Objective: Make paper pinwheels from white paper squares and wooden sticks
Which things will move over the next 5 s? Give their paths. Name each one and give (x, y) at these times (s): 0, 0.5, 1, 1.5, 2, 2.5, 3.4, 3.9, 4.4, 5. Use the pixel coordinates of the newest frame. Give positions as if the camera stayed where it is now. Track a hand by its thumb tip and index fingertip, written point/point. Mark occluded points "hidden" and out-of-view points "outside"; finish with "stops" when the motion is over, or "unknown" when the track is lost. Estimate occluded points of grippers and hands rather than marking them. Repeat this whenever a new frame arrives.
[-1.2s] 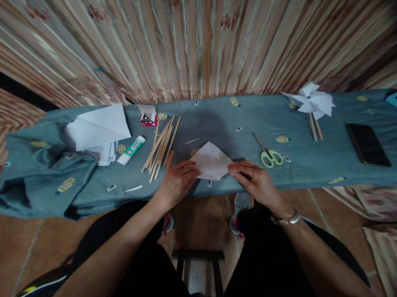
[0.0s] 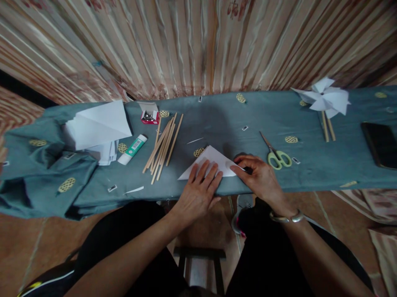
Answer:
white paper square: (210, 163) (209, 164) (208, 164) (209, 164) (209, 165) (209, 165) (213, 165) (211, 167) (210, 163) (223, 153)
left hand: (220, 198)/(222, 174) (220, 200)/(221, 174) (219, 200)/(221, 174) (219, 200)/(221, 173) (218, 200)/(220, 173) (218, 200)/(220, 173) (204, 201)/(205, 176) (182, 204)/(181, 181) (181, 184)/(172, 161) (207, 163)/(200, 173)
right hand: (231, 165)/(234, 173) (231, 164)/(233, 172) (230, 163)/(232, 170) (230, 163)/(232, 169) (231, 163)/(232, 169) (230, 163)/(232, 168) (237, 172)/(245, 155) (254, 170)/(246, 159) (240, 171)/(237, 169) (259, 155)/(256, 147)

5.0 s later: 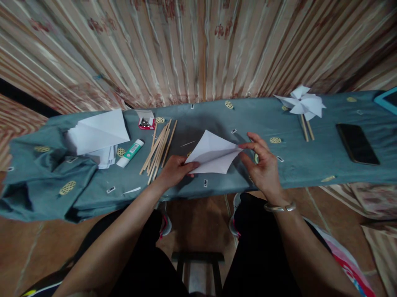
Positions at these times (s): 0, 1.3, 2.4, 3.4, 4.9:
white paper square: (212, 153) (186, 120) (209, 140) (197, 127) (198, 130)
green-handled scissors: (255, 153) (231, 154) (221, 169) (225, 172) (225, 174)
left hand: (198, 163)/(193, 173) (171, 131)/(171, 135) (190, 141)/(189, 144) (181, 138)/(179, 142) (182, 141)/(181, 145)
right hand: (244, 154)/(240, 147) (235, 159)/(228, 156) (215, 176)/(211, 175) (220, 181)/(215, 180) (220, 184)/(215, 180)

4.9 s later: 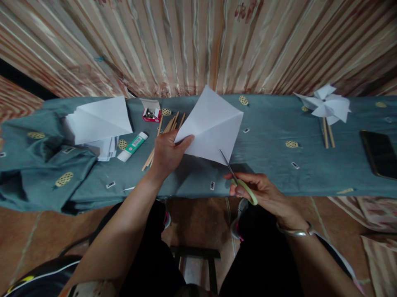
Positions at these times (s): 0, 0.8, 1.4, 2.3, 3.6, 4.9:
white paper square: (210, 127) (215, 130) (214, 131) (218, 136) (220, 137) (206, 132)
left hand: (192, 137)/(189, 142) (196, 141)/(194, 145) (195, 141)/(192, 146) (200, 145)/(199, 148) (201, 146)/(199, 152) (191, 141)/(189, 144)
right hand: (232, 190)/(223, 183) (232, 190)/(224, 181) (230, 189)/(223, 181) (230, 189)/(230, 188) (230, 185)/(231, 189) (240, 198)/(231, 186)

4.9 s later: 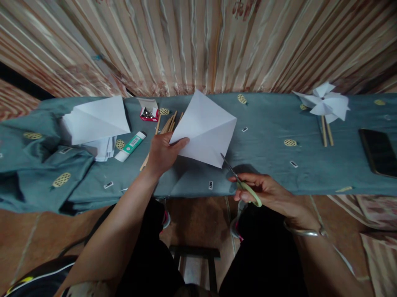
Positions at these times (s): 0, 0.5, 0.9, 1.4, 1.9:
white paper square: (204, 131) (223, 167) (224, 160) (224, 147) (206, 123)
green-handled scissors: (239, 181) (266, 152) (262, 151) (260, 148) (247, 170)
left hand: (189, 140)/(187, 144) (206, 166)/(201, 169) (201, 143)/(205, 141) (228, 157)/(223, 149) (209, 139)/(205, 136)
right hand: (238, 197)/(229, 185) (250, 165)/(254, 148) (247, 160)/(249, 151) (241, 157)/(246, 146) (237, 177)/(233, 169)

